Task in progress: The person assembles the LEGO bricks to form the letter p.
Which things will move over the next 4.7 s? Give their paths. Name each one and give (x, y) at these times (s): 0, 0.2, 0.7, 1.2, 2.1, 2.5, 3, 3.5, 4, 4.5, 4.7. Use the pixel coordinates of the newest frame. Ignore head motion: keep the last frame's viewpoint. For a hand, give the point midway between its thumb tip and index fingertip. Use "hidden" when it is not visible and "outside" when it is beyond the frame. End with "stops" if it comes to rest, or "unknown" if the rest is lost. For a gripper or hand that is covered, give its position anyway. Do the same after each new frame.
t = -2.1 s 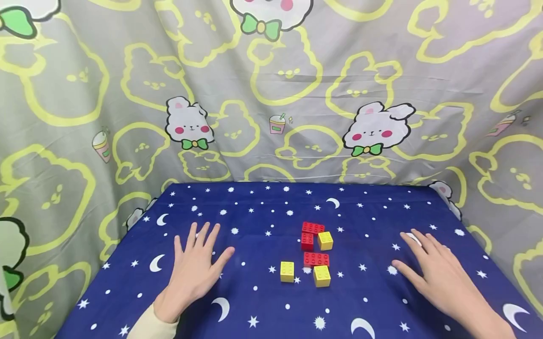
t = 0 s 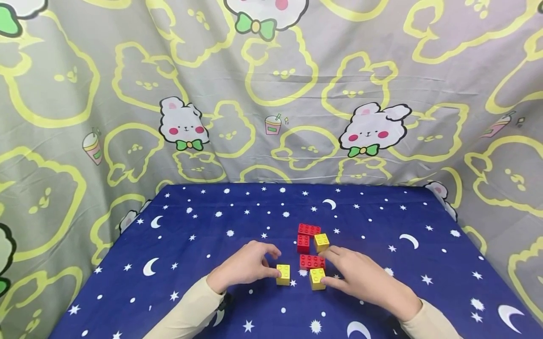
yellow square brick: (283, 275) (283, 275) (283, 274) (289, 278) (295, 283) (296, 283) stops
left hand: (281, 269) (282, 272) (284, 277) (290, 282) (297, 287) (300, 287) (300, 287) (295, 282) (296, 284) (299, 286) (301, 280)
right hand: (320, 270) (316, 274) (315, 281) (317, 285) (317, 285) (316, 285) (317, 287) (316, 281) (317, 282) (318, 274) (317, 272)

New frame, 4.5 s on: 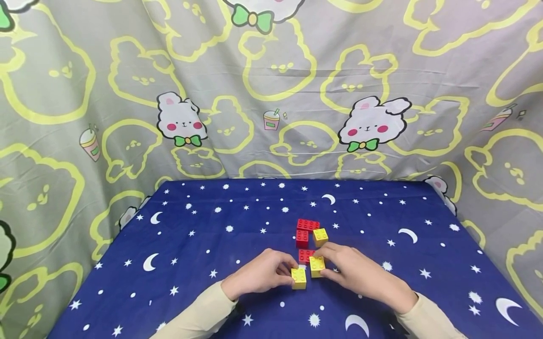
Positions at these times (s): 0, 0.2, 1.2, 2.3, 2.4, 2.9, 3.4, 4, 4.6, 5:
yellow square brick: (317, 266) (315, 263) (305, 264) (304, 264) (303, 264) (300, 267) stops
left hand: (298, 280) (299, 274) (303, 267) (301, 266) (301, 267) (299, 270) (298, 273) stops
right hand: (317, 269) (315, 266) (305, 268) (304, 268) (304, 268) (302, 271) (301, 273) stops

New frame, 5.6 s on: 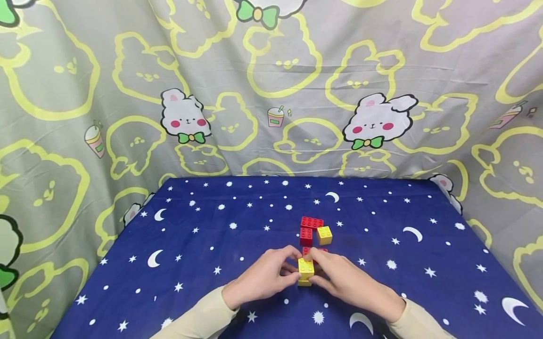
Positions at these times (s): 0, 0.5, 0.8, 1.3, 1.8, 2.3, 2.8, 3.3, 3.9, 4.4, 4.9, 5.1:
right hand: (307, 275) (308, 275) (307, 275) (306, 273) (306, 272) (306, 275) (306, 275) (306, 275) (307, 272) (320, 255) (325, 253) (326, 256)

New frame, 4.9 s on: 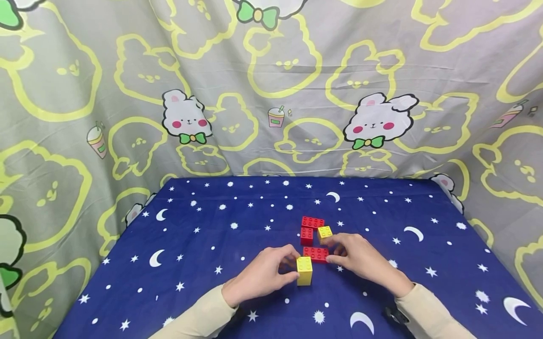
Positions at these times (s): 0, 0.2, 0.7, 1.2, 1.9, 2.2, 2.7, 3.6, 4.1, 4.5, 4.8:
left hand: (302, 272) (302, 271) (302, 271) (302, 271) (302, 271) (300, 268) (299, 265) (300, 252) (300, 254) stops

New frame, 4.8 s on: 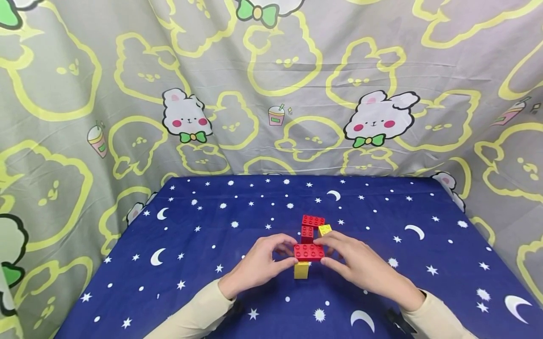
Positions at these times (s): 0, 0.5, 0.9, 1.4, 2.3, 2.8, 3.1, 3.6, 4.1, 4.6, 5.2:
right hand: (317, 255) (318, 258) (318, 257) (319, 257) (317, 259) (316, 258) (317, 258) (318, 257) (323, 245) (327, 233) (329, 229)

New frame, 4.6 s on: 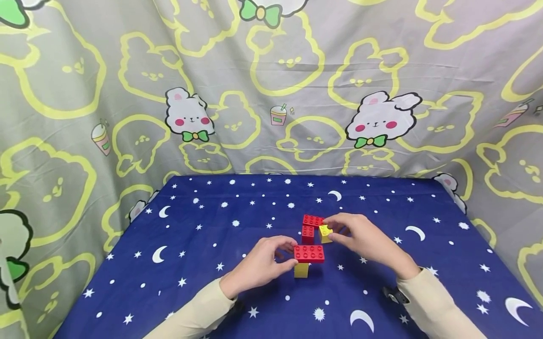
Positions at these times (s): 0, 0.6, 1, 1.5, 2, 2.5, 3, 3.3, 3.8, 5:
yellow square brick: (326, 234) (326, 234) (326, 233) (326, 236) (324, 235) (332, 231) (329, 225) (327, 226) (317, 233) (303, 246)
right hand: (327, 232) (330, 229) (328, 234) (328, 236) (327, 234) (334, 230) (331, 224) (328, 225) (319, 235) (304, 248)

